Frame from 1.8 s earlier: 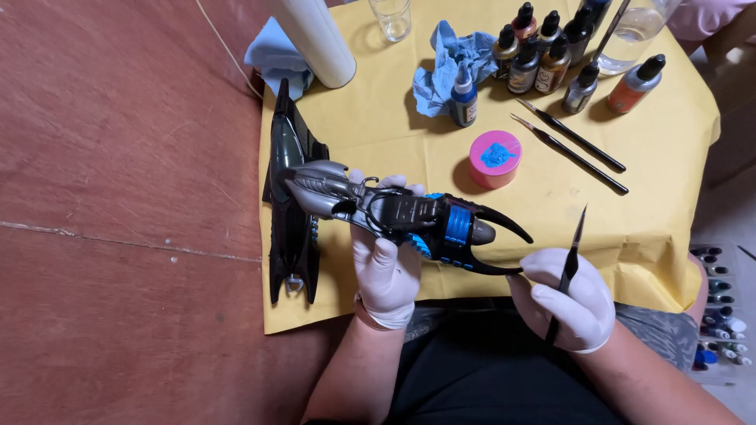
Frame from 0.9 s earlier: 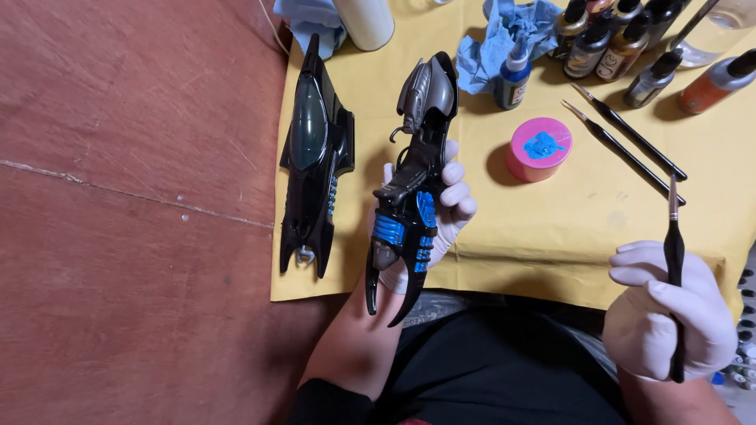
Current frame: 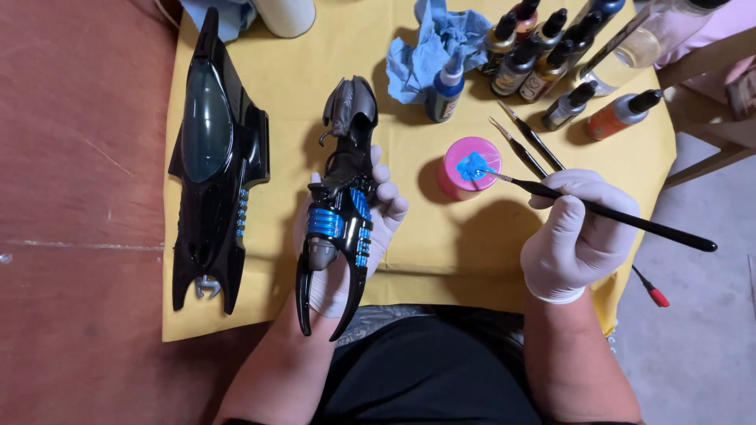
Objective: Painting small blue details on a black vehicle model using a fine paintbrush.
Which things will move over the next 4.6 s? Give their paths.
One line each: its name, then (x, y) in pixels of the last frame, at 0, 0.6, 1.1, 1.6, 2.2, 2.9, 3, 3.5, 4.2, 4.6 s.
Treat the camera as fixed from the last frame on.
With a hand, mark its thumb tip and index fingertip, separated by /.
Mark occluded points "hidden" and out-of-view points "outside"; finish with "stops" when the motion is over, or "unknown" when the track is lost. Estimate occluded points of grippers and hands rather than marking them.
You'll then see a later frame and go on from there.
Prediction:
black model vehicle with two curved prongs and blue details: (343, 195) (340, 196) (332, 198) (325, 198) (333, 199) (336, 197) (336, 197) (315, 201) stops
fine black paintbrush: (600, 209) (590, 207) (575, 207) (575, 199) (585, 215) (591, 222) (590, 223) (568, 196) stops
left hand: (315, 180)/(378, 153) (315, 177)/(377, 152) (306, 182)/(370, 155) (307, 184)/(363, 157) (301, 183)/(367, 156) (300, 180)/(364, 154) (301, 181)/(367, 154) (307, 185)/(350, 155) stops
right hand: (574, 198)/(574, 192) (566, 196)/(563, 193) (575, 202)/(573, 201) (574, 210)/(578, 193) (571, 214)/(575, 190) stops

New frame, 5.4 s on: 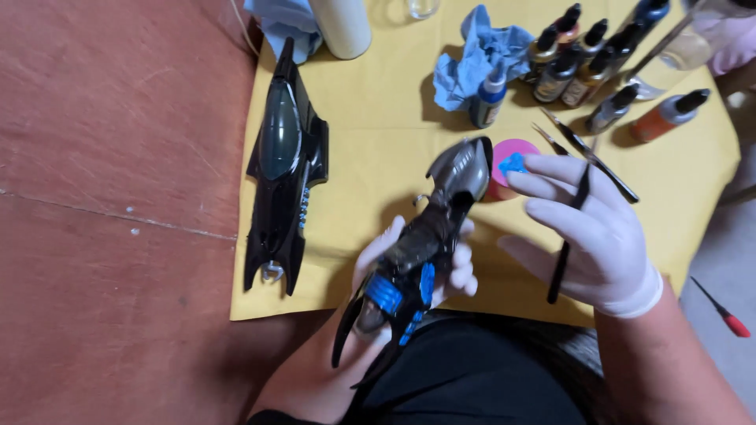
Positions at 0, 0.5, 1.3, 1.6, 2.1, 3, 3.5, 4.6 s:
black model vehicle with two curved prongs and blue details: (416, 250) (438, 326) (449, 310) (459, 294) (444, 287) (443, 227) (437, 215) (402, 232)
fine black paintbrush: (573, 221) (538, 226) (591, 232) (616, 230) (608, 279) (558, 294) (541, 287) (534, 227)
left hand: (398, 219)/(470, 229) (429, 277)/(495, 326) (446, 255)/(508, 284) (439, 267)/(519, 318) (295, 381)/(217, 258) (362, 331)/(279, 226) (487, 280)/(460, 222) (408, 278)/(375, 263)
right hand: (506, 241)/(526, 205) (540, 312)/(488, 224) (559, 314)/(544, 251) (570, 309)/(570, 227) (577, 323)/(567, 234) (535, 310)/(525, 255) (509, 314)/(521, 247) (510, 224)/(522, 212)

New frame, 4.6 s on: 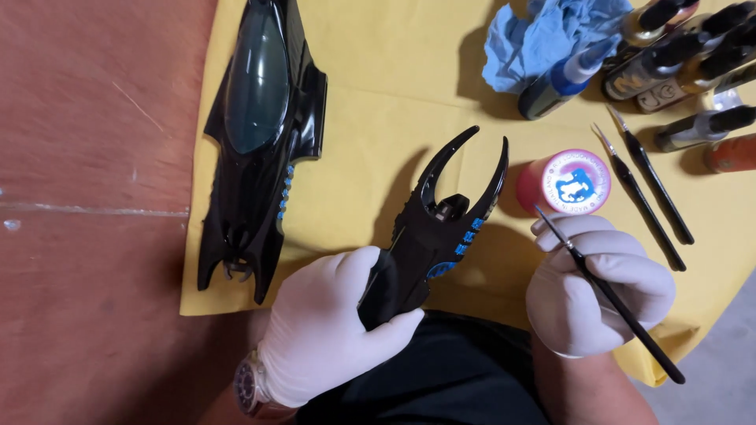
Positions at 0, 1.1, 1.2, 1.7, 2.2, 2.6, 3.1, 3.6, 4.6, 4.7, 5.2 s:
black model vehicle with two curved prongs and blue details: (416, 250) (407, 266) (405, 264) stops
fine black paintbrush: (610, 294) (605, 334) (598, 332) (588, 327) (585, 316) (592, 325) (591, 325) (593, 318) stops
left hand: (418, 313)/(376, 285) (404, 307)/(365, 301) (404, 307)/(365, 299) (395, 301)/(367, 304) (397, 298)/(369, 304) (400, 302)/(370, 304) (401, 302)/(369, 303) (399, 298)/(369, 306) stops
right hand: (572, 280)/(596, 270) (552, 306)/(562, 296) (549, 302)/(559, 296) (546, 292)/(558, 287) (538, 284)/(548, 277) (534, 292)/(535, 284) (533, 293)/(532, 284) (533, 290)/(534, 283) (522, 285)/(525, 276) stops

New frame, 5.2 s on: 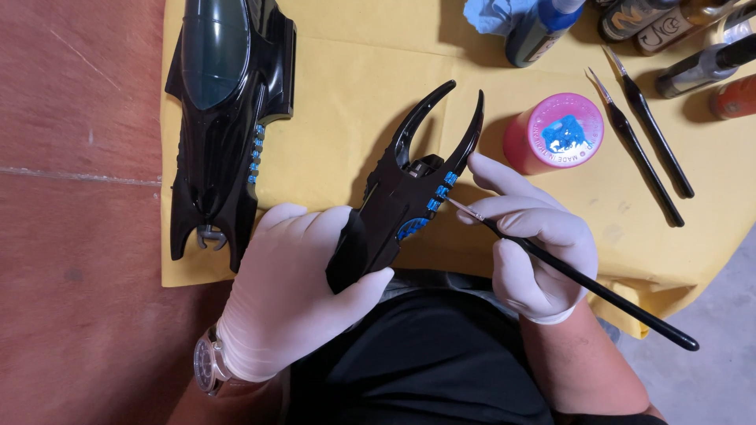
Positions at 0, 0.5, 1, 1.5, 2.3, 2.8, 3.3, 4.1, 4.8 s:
fine black paintbrush: (572, 273) (570, 272) (571, 272) (572, 271) (586, 273) (723, 264) (708, 257) (573, 262) (564, 298)
left hand: (372, 260)/(339, 271) (373, 259)/(340, 270) (369, 257)/(340, 271) (373, 257)/(339, 270) (363, 256)/(335, 271) (376, 265)/(339, 267) (376, 255)/(337, 263) (382, 264)/(341, 261) (377, 266)/(346, 255)
right hand: (505, 243)/(506, 233) (503, 239)/(505, 229) (506, 240)/(507, 230) (507, 235)/(510, 228) (528, 243)/(536, 236) (653, 202)/(658, 206) (637, 194)/(640, 200) (518, 231)/(539, 225) (508, 250)/(518, 249)

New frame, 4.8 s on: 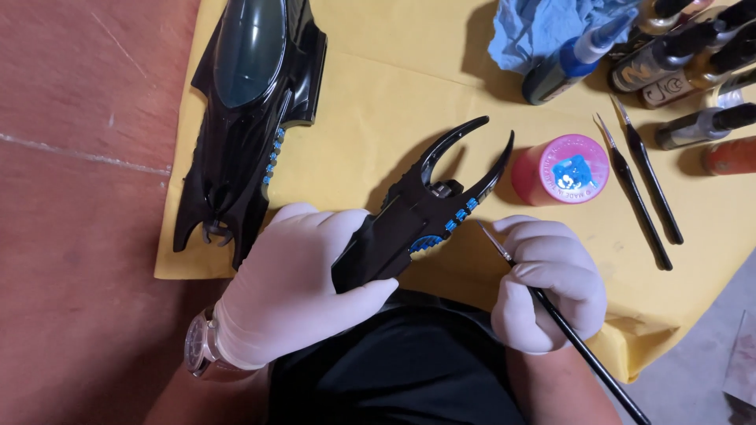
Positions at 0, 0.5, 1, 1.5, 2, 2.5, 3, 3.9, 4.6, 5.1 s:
fine black paintbrush: (565, 327) (557, 328) (550, 322) (549, 321) (548, 321) (549, 321) (552, 322) (565, 324) (685, 299) (678, 296)
right hand: (515, 275)/(524, 275) (506, 274)/(517, 278) (504, 268)/(512, 273) (502, 267)/(511, 272) (501, 267)/(511, 271) (501, 266)/(509, 273) (501, 267)/(508, 274) (516, 272)/(524, 274) (627, 246)/(645, 234) (617, 245)/(629, 232)

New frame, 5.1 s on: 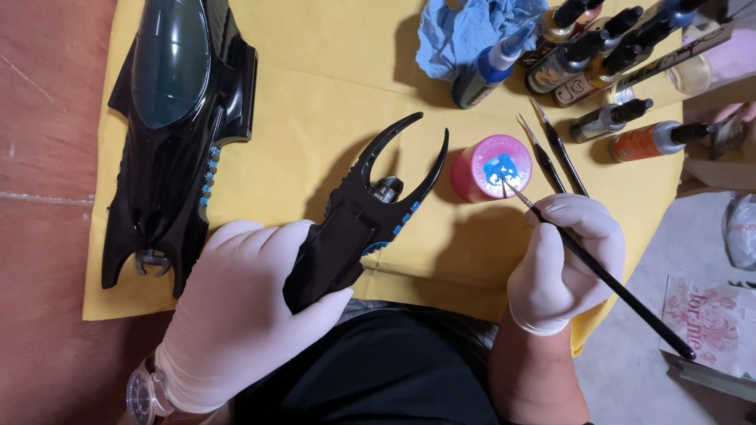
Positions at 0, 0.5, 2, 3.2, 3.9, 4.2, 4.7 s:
fine black paintbrush: (599, 270) (564, 299) (512, 293) (511, 293) (517, 288) (521, 287) (581, 298)
left hand: (336, 273)/(296, 284) (332, 272)/(291, 283) (336, 276)/(296, 282) (339, 280)/(297, 280) (338, 278)/(296, 282) (335, 276)/(294, 283) (313, 265)/(286, 282)
right hand: (547, 229)/(555, 217) (515, 255)/(521, 255) (469, 250)/(470, 246) (465, 251)/(467, 249) (467, 252)/(471, 248) (475, 253)/(476, 249) (545, 272)/(558, 263)

